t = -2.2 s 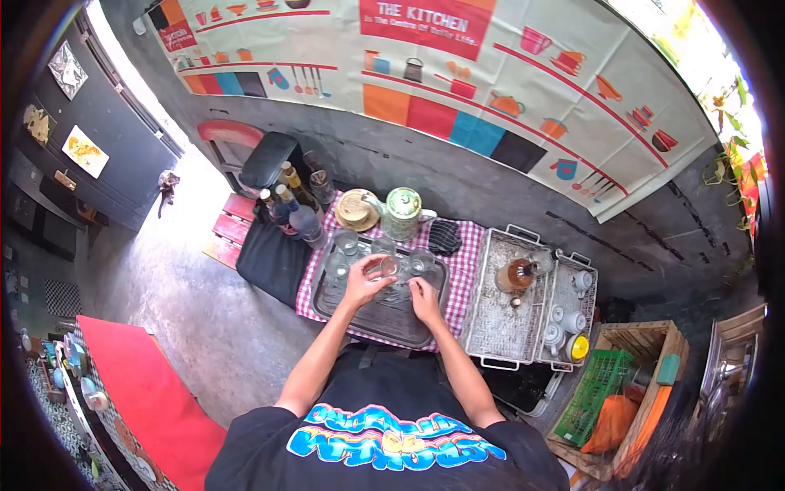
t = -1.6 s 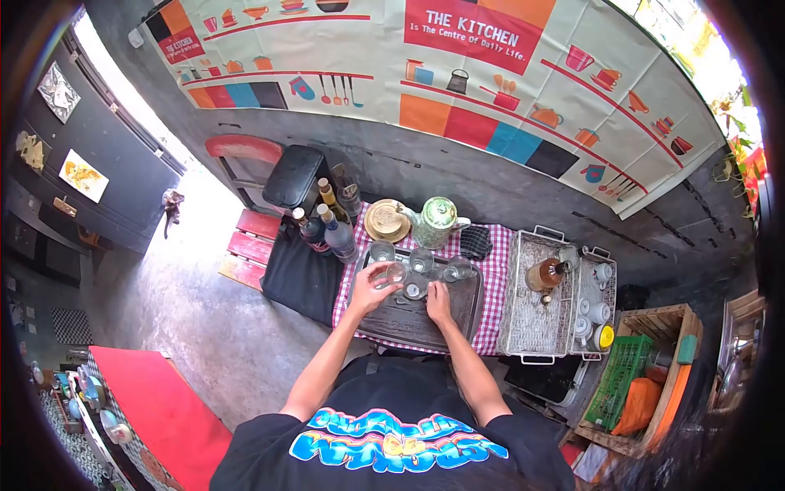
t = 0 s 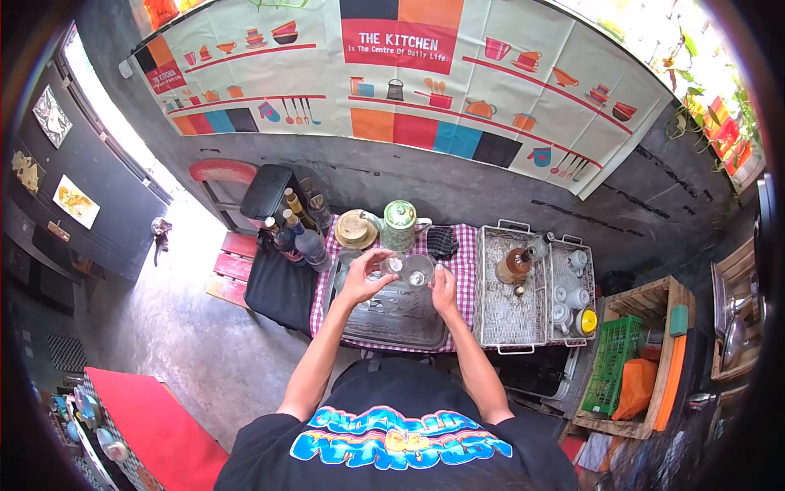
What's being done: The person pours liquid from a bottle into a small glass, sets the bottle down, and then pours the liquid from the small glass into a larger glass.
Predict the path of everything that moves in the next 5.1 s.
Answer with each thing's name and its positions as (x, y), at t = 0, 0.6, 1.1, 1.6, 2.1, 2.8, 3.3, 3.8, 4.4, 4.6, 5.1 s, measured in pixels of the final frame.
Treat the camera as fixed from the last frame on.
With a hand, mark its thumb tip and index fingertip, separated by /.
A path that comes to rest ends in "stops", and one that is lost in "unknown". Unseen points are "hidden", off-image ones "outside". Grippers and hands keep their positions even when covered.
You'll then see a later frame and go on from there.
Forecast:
small clear shot glass: (389, 264) (393, 265) (395, 264) (401, 263) (403, 264) (404, 267) (399, 267) (368, 274) (349, 282) stops
larger clear glass mug: (418, 271) (421, 270) (423, 269) (427, 269) (428, 270) (427, 270) (423, 272) (400, 278) (383, 286) stops
left hand: (397, 277)/(393, 253) (400, 277)/(397, 251) (403, 277)/(403, 252) (408, 276)/(409, 251) (410, 276)/(413, 251) (410, 279)/(415, 254) (405, 280)/(408, 255) (381, 285)/(372, 261) (358, 293)/(347, 274) stops
right hand: (439, 265)/(432, 280) (443, 262)/(437, 279) (443, 262)/(438, 278) (448, 262)/(442, 279) (449, 262)/(443, 279) (448, 264)/(442, 279) (442, 266)/(436, 279) (421, 273)/(413, 285) (400, 280)/(391, 285) stops

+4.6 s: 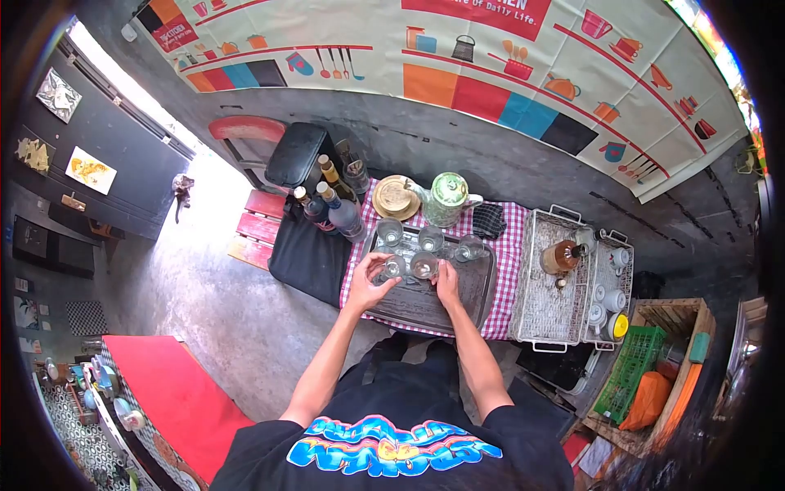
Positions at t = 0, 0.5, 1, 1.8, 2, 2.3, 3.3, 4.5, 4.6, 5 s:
small clear shot glass: (391, 268) (388, 269) (390, 269) (394, 265) (396, 263) (411, 262) (536, 253) (553, 259) stops
left hand: (399, 282)/(387, 258) (395, 282)/(386, 259) (398, 282)/(389, 258) (400, 279)/(392, 254) (404, 276)/(395, 252) (419, 277)/(412, 252) (540, 268)/(533, 245) (557, 272)/(549, 252) stops
right hand: (442, 260)/(432, 263) (442, 261)/(431, 264) (443, 264)/(436, 267) (443, 265)/(439, 262) (450, 273)/(447, 267) (471, 278)/(468, 273) (565, 265)/(587, 252) (553, 263)/(577, 242) (553, 262)/(578, 241) (559, 262)/(579, 242)

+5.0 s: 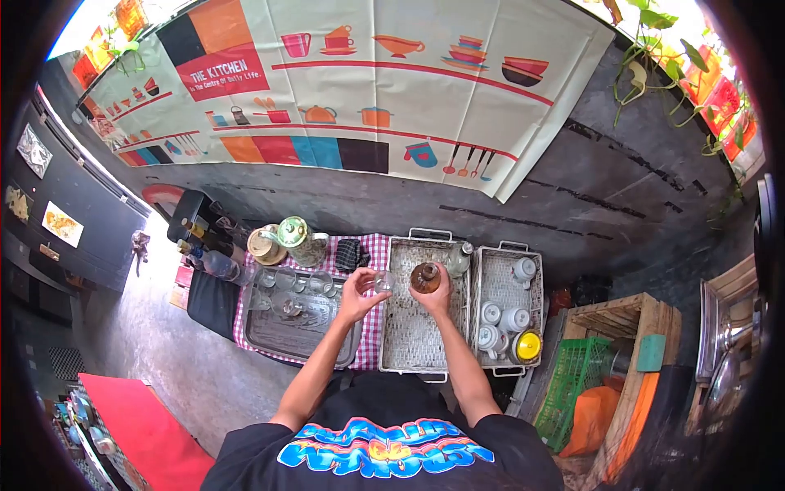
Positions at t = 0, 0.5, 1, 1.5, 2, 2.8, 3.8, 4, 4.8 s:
brown bottle with dark neck: (426, 277) (420, 285) (412, 289) (418, 286) (434, 280) (440, 278) stops
right hand: (413, 287)/(435, 263) (407, 296)/(428, 267) (405, 304)/(415, 274) (413, 300)/(414, 270) (419, 290)/(417, 265) (431, 291)/(416, 265) (433, 288)/(414, 264) stops

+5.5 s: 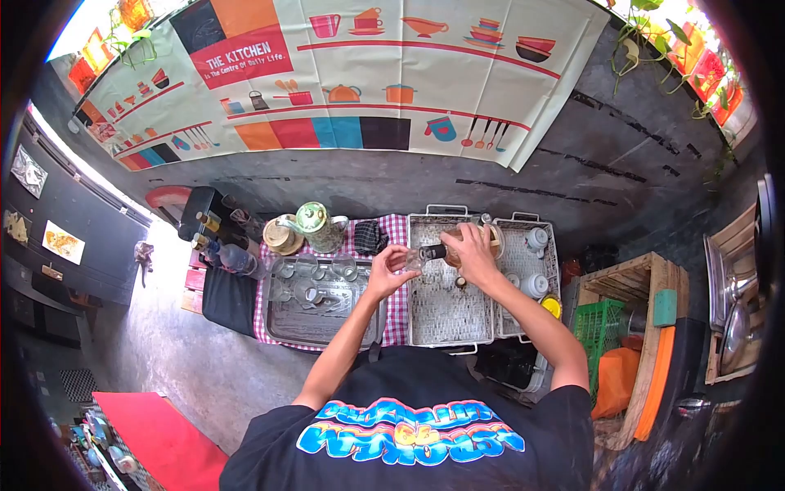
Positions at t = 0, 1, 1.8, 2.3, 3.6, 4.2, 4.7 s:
small clear shot glass: (411, 260) (417, 254) (424, 264) (403, 276) (281, 294) (279, 296) (287, 286)
brown bottle with dark neck: (467, 245) (445, 254) (448, 255) stops
left hand: (417, 274)/(408, 252) (426, 266)/(414, 248) (431, 275)/(418, 257) (411, 287)/(397, 272) (287, 305)/(278, 288) (286, 306)/(278, 286) (293, 299)/(288, 276)
right hand: (465, 256)/(444, 236) (437, 262)/(449, 236) (437, 265)/(455, 239) (448, 276)/(471, 259) (321, 288)/(325, 289) (330, 293)/(329, 301) (335, 283)/(335, 294)

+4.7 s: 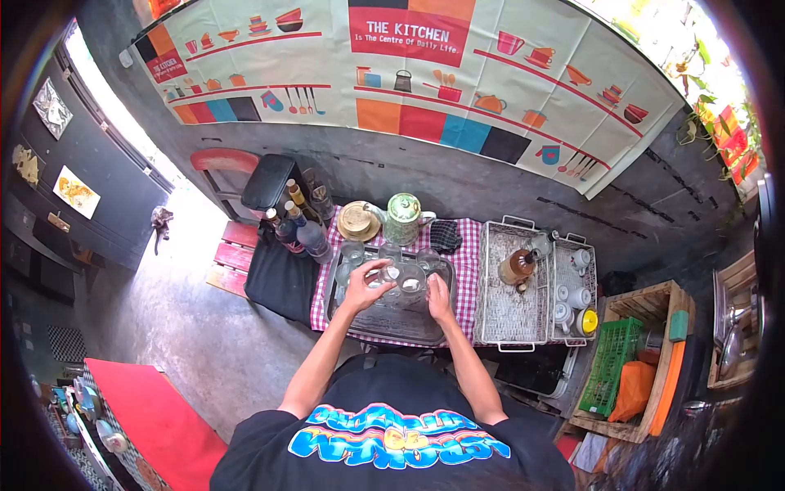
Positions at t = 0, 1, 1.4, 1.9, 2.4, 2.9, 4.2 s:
small clear shot glass: (388, 273) (396, 273) (397, 270) (400, 267) stops
larger clear glass mug: (412, 280) (420, 276) (420, 272) (424, 271) (424, 270) (425, 270) (419, 268)
left hand: (394, 286)/(389, 262) (402, 286)/(399, 262) (402, 283)/(400, 259) (407, 280)/(406, 257) (407, 281)/(408, 256) (409, 280)/(411, 256) (404, 275)/(405, 252)
right hand: (431, 275)/(427, 286) (441, 270)/(434, 279) (442, 267)/(436, 277) (445, 267)/(439, 277) (444, 267)/(436, 275) (446, 267)/(439, 277) (438, 263)/(433, 272)

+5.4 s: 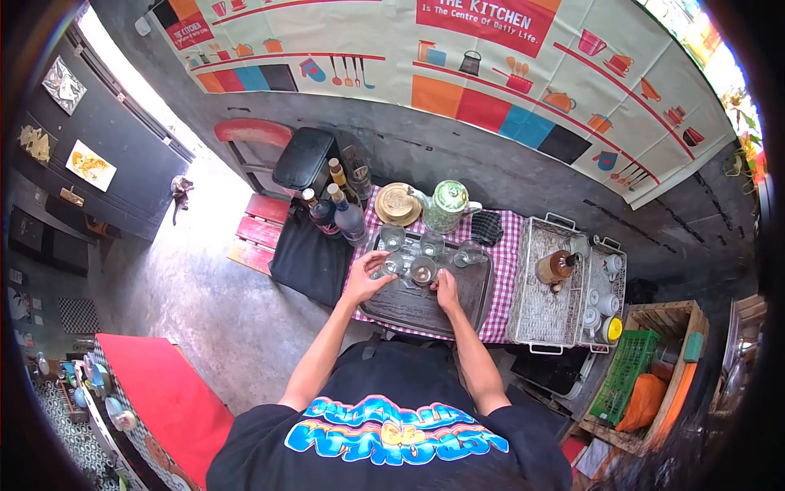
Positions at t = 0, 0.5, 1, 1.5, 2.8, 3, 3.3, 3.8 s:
small clear shot glass: (390, 266) (393, 263) (396, 266) (394, 275) (452, 270) (476, 271) (511, 271) (543, 268)
left hand: (395, 279)/(388, 254) (398, 278)/(393, 253) (400, 280)/(395, 255) (398, 289)/(393, 264) (455, 285)/(452, 260) (478, 285)/(476, 260) (513, 286)/(512, 261) (546, 281)/(545, 258)
right hand: (440, 268)/(435, 279) (443, 266)/(435, 275) (442, 266)/(436, 273) (441, 266)/(437, 270) (501, 285)/(491, 282) (525, 284)/(515, 281) (552, 284)/(552, 279) (559, 273)/(579, 261)

